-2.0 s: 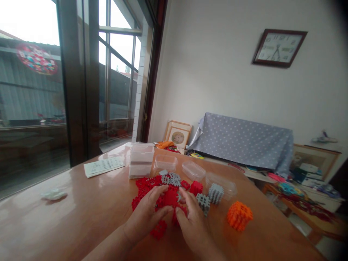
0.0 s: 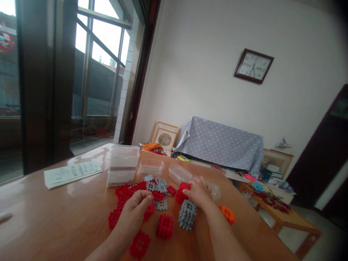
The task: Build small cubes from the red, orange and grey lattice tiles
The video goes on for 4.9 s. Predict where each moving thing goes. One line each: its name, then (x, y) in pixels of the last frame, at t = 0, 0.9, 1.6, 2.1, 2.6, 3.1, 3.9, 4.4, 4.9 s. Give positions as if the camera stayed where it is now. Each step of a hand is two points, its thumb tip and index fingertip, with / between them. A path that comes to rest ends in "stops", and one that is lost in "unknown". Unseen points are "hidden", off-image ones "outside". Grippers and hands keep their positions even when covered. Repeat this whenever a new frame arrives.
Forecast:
red lattice tile: (150, 210) (150, 210) (150, 210) (150, 210) (147, 208) (158, 200) (165, 221) stops
left hand: (154, 196)/(152, 198) (155, 197)/(152, 201) (153, 196)/(151, 201) (141, 190)/(140, 191) (137, 189)/(135, 190) (141, 190)/(139, 191) (146, 200)/(145, 203) (145, 207)/(145, 205) (143, 216)/(145, 215)
right hand: (185, 191)/(188, 186) (184, 193)/(185, 185) (186, 191)/(185, 183) (169, 194)/(166, 187) (153, 216)/(146, 208) (161, 209)/(158, 196) (171, 231)/(168, 223) (170, 232)/(168, 228) (168, 222)/(165, 211)

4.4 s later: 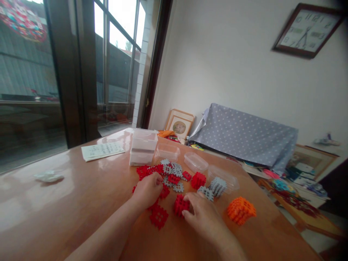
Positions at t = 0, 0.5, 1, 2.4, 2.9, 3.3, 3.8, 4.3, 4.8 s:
red lattice tile: (164, 191) (164, 188) (173, 180) (184, 200) stops
left hand: (163, 186)/(163, 184) (161, 193)/(163, 193) (169, 181)/(169, 179) (176, 193)/(175, 195) (176, 197)/(176, 198) (176, 197)/(176, 199) (176, 197)/(176, 199) (166, 182)/(167, 184) (170, 183)/(169, 187)
right hand: (187, 211)/(185, 207) (185, 203)/(182, 193) (187, 199)/(185, 185) (189, 209)/(187, 193) (195, 218)/(197, 225) (192, 213)/(192, 218) (193, 211)/(193, 218) (167, 226)/(169, 224) (164, 229)/(164, 230)

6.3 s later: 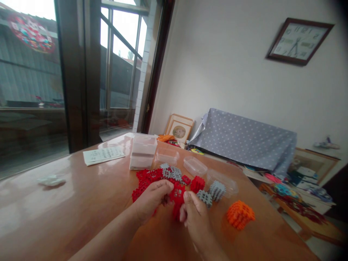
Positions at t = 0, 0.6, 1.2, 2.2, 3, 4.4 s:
red lattice tile: (178, 192) (179, 195) (186, 200) (178, 211) (183, 204) hidden
red lattice tile: hidden hidden hidden (150, 208) (149, 223) (180, 200)
left hand: (173, 184)/(172, 193) (176, 192)/(175, 193) (177, 189)/(175, 194) (161, 177)/(160, 180) (164, 178)/(162, 182) (176, 194)/(173, 197)
right hand: (187, 193)/(182, 209) (187, 201)/(188, 182) (189, 210)/(189, 194) (174, 210)/(169, 203) (147, 235)/(148, 226) (181, 209)/(181, 190)

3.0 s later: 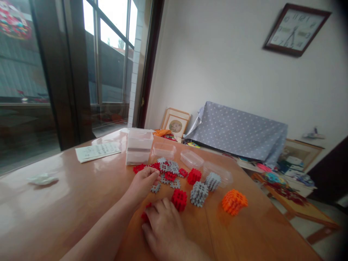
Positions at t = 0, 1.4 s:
red lattice tile: (147, 215) (177, 192)
left hand: (161, 171)/(159, 176) (173, 186)/(171, 189)
right hand: (146, 226)/(147, 218) (179, 200)/(178, 183)

